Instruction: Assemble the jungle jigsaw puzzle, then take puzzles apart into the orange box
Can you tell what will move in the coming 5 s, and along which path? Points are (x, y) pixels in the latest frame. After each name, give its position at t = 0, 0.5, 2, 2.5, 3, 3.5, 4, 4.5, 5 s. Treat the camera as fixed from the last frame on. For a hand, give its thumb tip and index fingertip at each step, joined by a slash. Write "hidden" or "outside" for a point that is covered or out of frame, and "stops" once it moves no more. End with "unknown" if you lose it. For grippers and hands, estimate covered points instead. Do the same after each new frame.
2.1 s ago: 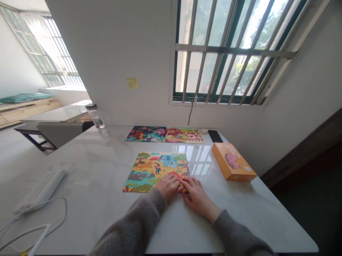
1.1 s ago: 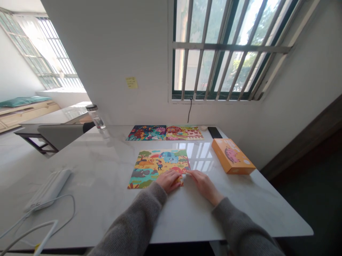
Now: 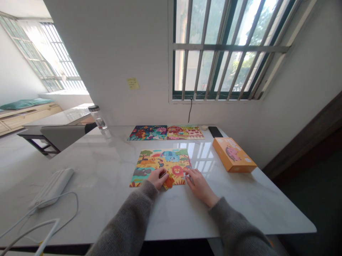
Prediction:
stack of loose puzzle pieces: (169, 182) (171, 186) (178, 177) (177, 179) (176, 179) (176, 178) (176, 179) (176, 178) (175, 174)
left hand: (169, 174)/(165, 177) (170, 178)/(165, 180) (179, 176)/(174, 178) (178, 181)/(175, 181) (173, 179)/(177, 170) (173, 179)/(177, 169) (173, 180)/(177, 171) (173, 179)/(176, 174) (172, 171)/(172, 171)
right hand: (187, 178)/(181, 173) (189, 166)/(185, 163) (182, 171)/(175, 164) (180, 180)/(179, 179) (190, 167)/(189, 161) (187, 164)/(186, 156) (189, 167)/(188, 158) (191, 165)/(187, 156) (179, 173)/(178, 160)

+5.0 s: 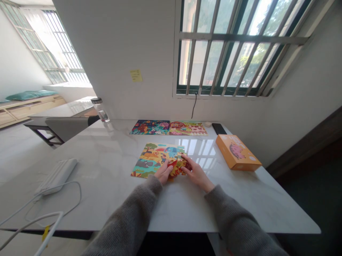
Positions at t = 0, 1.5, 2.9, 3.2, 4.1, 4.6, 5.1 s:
stack of loose puzzle pieces: (176, 169) (178, 172) (182, 175) (181, 173) (167, 166) (171, 167) (179, 171)
dark green puzzle piece: hidden hidden hidden hidden (183, 169) (174, 165) hidden
left hand: (174, 165)/(174, 166) (180, 174)/(175, 171) (180, 178)/(178, 178) (179, 180)/(179, 177) (165, 167)/(162, 167) (172, 171)/(169, 171) (170, 179)/(170, 173)
right hand: (181, 168)/(180, 156) (184, 161)/(179, 156) (188, 177)/(184, 172) (186, 176)/(183, 175) (179, 164)/(182, 164) (178, 165)/(181, 168) (180, 175)/(175, 167)

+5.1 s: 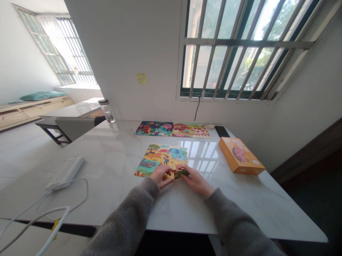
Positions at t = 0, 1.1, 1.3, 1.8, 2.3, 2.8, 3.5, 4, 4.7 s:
stack of loose puzzle pieces: (181, 172) (184, 171) (185, 171) (177, 175) (177, 176) (176, 178) (176, 176) stops
left hand: (173, 179)/(173, 174) (171, 172)/(173, 171) (176, 174)/(179, 174) (172, 175)/(173, 171) (173, 178)/(172, 176) (173, 178)/(171, 177) (174, 177)/(170, 176) (174, 174)/(171, 172) (172, 176)/(171, 174)
right hand: (182, 175)/(178, 168) (185, 167)/(182, 160) (187, 163)/(182, 159) (180, 177)/(176, 170) (191, 156)/(186, 155) (176, 151)/(181, 147) (182, 163)/(184, 166) (181, 170)/(181, 168) (180, 158)/(182, 153)

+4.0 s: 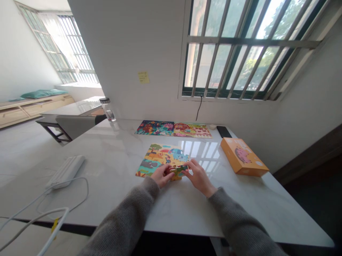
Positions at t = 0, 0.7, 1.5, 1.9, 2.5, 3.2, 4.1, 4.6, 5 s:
stack of loose puzzle pieces: (177, 172) (177, 174) (175, 175) (175, 174) (176, 172) (166, 165) (169, 168) (167, 167) (170, 168)
blue puzzle piece: hidden hidden (187, 159) (192, 154) (181, 158) (183, 160) hidden hidden hidden
left hand: (176, 174)/(172, 172) (174, 177)/(173, 174) (173, 176)/(171, 174) (173, 176)/(171, 174) (175, 176)/(175, 171) (167, 162)/(165, 162) (171, 166)/(167, 166) (170, 164)/(164, 164) (172, 168)/(166, 167)
right hand: (183, 170)/(183, 168) (181, 158)/(184, 153) (188, 157)/(188, 155) (194, 153)/(193, 150) (182, 160)/(185, 160) (184, 163)/(185, 162) (183, 160)/(185, 166) (180, 163)/(183, 167) (179, 168)/(179, 160)

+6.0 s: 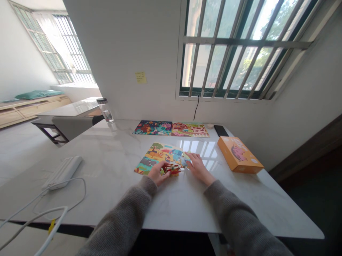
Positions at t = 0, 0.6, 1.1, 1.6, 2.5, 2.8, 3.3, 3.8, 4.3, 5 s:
blue puzzle piece: hidden (188, 167) (176, 172) hidden hidden hidden hidden hidden hidden hidden
light green puzzle piece: (186, 156) (186, 156) (186, 156) (190, 158) (176, 170) hidden hidden hidden hidden hidden
right hand: (186, 162)/(183, 154) (186, 166)/(184, 164) (180, 164)/(177, 159) (186, 162)/(188, 152) (176, 174)/(174, 169) (181, 172)/(177, 167) (181, 163)/(178, 156) (175, 159)/(178, 148) (187, 160)/(189, 164) (191, 157)/(192, 164)

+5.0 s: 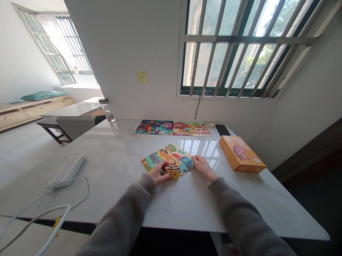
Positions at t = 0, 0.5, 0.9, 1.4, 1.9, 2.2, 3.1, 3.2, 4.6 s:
stack of loose puzzle pieces: (172, 171) (173, 170) (176, 172) (175, 172) (177, 168) (177, 167) (178, 172) (178, 172) (176, 164)
teal and yellow puzzle piece: hidden hidden hidden (149, 158) (163, 159) (170, 167) hidden hidden hidden
left hand: (172, 175)/(171, 167) (173, 177)/(172, 170) (150, 163)/(147, 156) (152, 157)/(149, 157) (161, 164)/(158, 164) (170, 169)/(165, 169) (170, 178)/(168, 176) (170, 178)/(169, 174) (157, 166)/(155, 164)
right hand: (193, 156)/(193, 164) (178, 175)/(174, 165) (177, 177)/(175, 169) (176, 177)/(174, 169) (178, 171)/(177, 165) (179, 167)/(179, 162) (180, 175)/(177, 171) (180, 176)/(177, 172) (177, 170)/(176, 161)

